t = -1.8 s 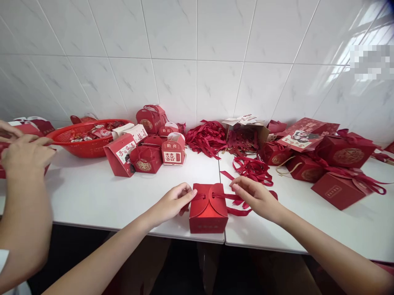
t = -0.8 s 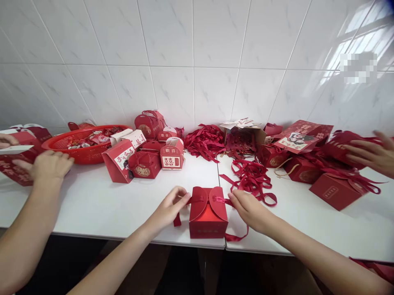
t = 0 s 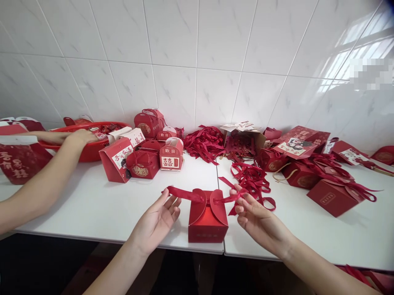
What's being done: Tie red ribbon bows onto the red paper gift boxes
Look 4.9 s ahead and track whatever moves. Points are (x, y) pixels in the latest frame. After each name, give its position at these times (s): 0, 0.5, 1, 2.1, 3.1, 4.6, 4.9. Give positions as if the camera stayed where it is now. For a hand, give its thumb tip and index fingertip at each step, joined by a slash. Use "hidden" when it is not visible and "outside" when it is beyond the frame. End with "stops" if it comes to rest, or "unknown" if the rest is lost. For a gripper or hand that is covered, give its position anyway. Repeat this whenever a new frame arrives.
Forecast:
square red gift box with gold emblem: (207, 217) (207, 217) (207, 217) (207, 217) (207, 217) (214, 220) (212, 226)
red satin ribbon: (208, 199) (209, 198) (212, 203) (204, 162) (207, 203) (213, 200) (211, 201)
left hand: (169, 194)/(169, 190) (161, 169)/(156, 169) (200, 136)/(201, 134) (202, 148)/(204, 169) (173, 200)/(167, 205) (202, 206)/(213, 201) (207, 203)/(212, 208)
right hand: (243, 201)/(241, 191) (257, 170)/(255, 172) (242, 136)/(239, 145) (227, 156)/(210, 157) (251, 200)/(242, 195) (219, 208)/(222, 208) (217, 212)/(221, 211)

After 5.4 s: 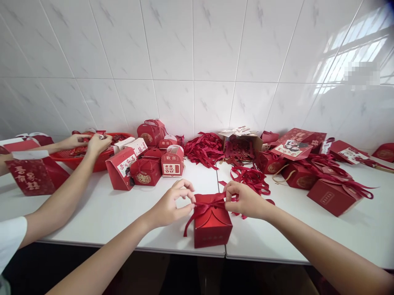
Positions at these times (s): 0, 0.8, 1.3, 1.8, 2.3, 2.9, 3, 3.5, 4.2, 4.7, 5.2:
square red gift box with gold emblem: (212, 223) (213, 222) (233, 223) (304, 190) stops
red satin ribbon: (210, 206) (212, 210) (231, 207) (313, 175) stops
red gift box with rope handles: (172, 162) (172, 162) (172, 162) (176, 160) (184, 177) (189, 204) (190, 203) (190, 202) (201, 175) stops
red satin ribbon: hidden hidden hidden hidden hidden hidden (244, 196) (259, 152) (231, 172) (228, 174) (223, 175)
left hand: (194, 204)/(194, 206) (191, 211)/(188, 217) (179, 183)/(180, 171) (182, 163)/(170, 153) (173, 177)/(173, 179) (180, 194)/(191, 185) (182, 196)/(197, 189) (183, 195)/(198, 197) (209, 174)/(206, 172) (212, 179)/(206, 173) (212, 182)/(206, 175)
right hand: (228, 205)/(230, 207) (236, 208)/(234, 204) (245, 237)/(235, 188) (297, 186)/(316, 167) (246, 219)/(235, 214) (238, 215)/(234, 221) (238, 205)/(236, 210) (259, 144)/(248, 144) (221, 159)/(215, 159) (217, 163)/(215, 159) (213, 165)/(212, 158)

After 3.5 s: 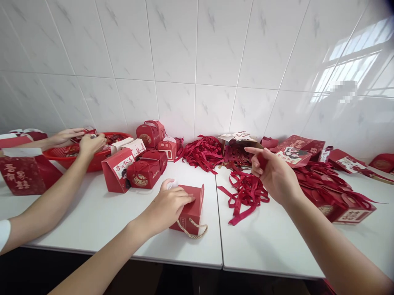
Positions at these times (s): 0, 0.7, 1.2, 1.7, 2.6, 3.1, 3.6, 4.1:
red gift box with rope handles: (188, 209) (200, 180) (200, 179) (200, 179) (204, 183) stops
red satin ribbon: (262, 160) (231, 178) (228, 180) (222, 181) (222, 182) (220, 182) (229, 182) (242, 182)
left hand: (181, 201)/(197, 204) (209, 179)/(205, 177) (211, 185)/(205, 178) (211, 188)/(205, 180) (214, 195)/(209, 183) (215, 196)/(210, 184) (215, 196)/(211, 184) (210, 189)/(208, 172)
right hand: (262, 152)/(250, 151) (221, 165)/(215, 164) (217, 168)/(214, 164) (212, 170)/(212, 163) (216, 174)/(211, 169) (218, 174)/(212, 170) unknown

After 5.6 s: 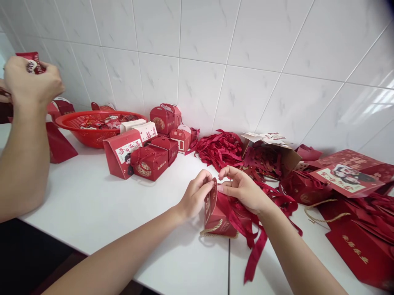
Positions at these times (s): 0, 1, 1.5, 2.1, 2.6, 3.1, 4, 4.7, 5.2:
red gift box with rope handles: (222, 212) (222, 215) (223, 216) (228, 212) (231, 214) (233, 212) (228, 203) (225, 204) (224, 202)
red satin ribbon: (234, 213) (233, 212) (232, 211) (217, 197) (231, 205) (233, 196) (228, 182) (226, 185) (226, 188)
left hand: (213, 181)/(211, 187) (215, 187)/(215, 191) (216, 187)/(213, 194) (183, 174)/(182, 176) (217, 193)/(210, 195) (217, 180)/(209, 186) (199, 165)/(190, 167) (213, 182)/(202, 182) (209, 183)/(202, 184)
right hand: (219, 190)/(223, 178) (223, 192)/(226, 182) (220, 192)/(224, 182) (252, 174)/(250, 172) (239, 197)/(248, 199) (250, 193)/(255, 198) (245, 177)/(259, 186) (243, 190)/(256, 198) (246, 201)/(259, 204)

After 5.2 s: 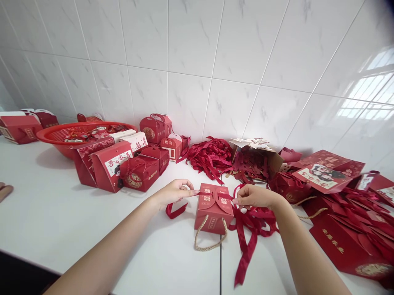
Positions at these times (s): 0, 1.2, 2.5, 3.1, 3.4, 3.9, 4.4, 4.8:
red gift box with rope handles: (214, 209) (215, 208) (217, 209) (232, 209) (226, 206) (240, 211) (235, 199) (238, 208)
red satin ribbon: (215, 195) (217, 194) (218, 188) (243, 182) (227, 184) (242, 192) (237, 184) (236, 192)
left hand: (199, 191)/(193, 192) (203, 185)/(195, 201) (186, 166)/(190, 173) (224, 142)/(223, 134) (204, 128)/(197, 116) (215, 135)/(212, 135) (210, 123)/(209, 126) (207, 120)/(212, 124)
right hand: (235, 206)/(248, 208) (237, 205)/(243, 204) (269, 168)/(261, 175) (277, 150)/(274, 142) (282, 147)/(287, 135) (290, 139)/(296, 133) (326, 135)/(335, 134) (310, 137)/(316, 137)

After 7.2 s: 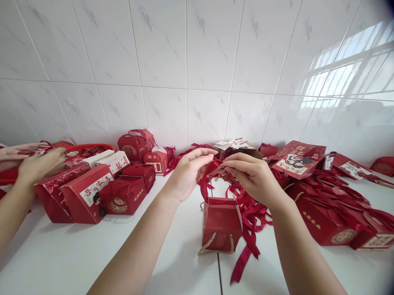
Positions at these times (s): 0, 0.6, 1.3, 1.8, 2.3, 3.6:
red gift box with rope handles: (222, 225) (221, 226) (220, 227) (221, 231) (226, 247) (227, 248)
red satin ribbon: (214, 170) (222, 206) (221, 206) (221, 212) (226, 214) (224, 223)
left hand: (214, 156)/(218, 154) (160, 212)/(171, 209) (211, 208)/(203, 207) (204, 218)/(198, 220) (222, 216)/(229, 214) (204, 224)/(202, 223)
right hand: (230, 169)/(217, 170) (292, 218)/(289, 221) (231, 205)/(233, 198) (251, 215)/(260, 227) (227, 210)/(235, 223) (242, 223)/(247, 223)

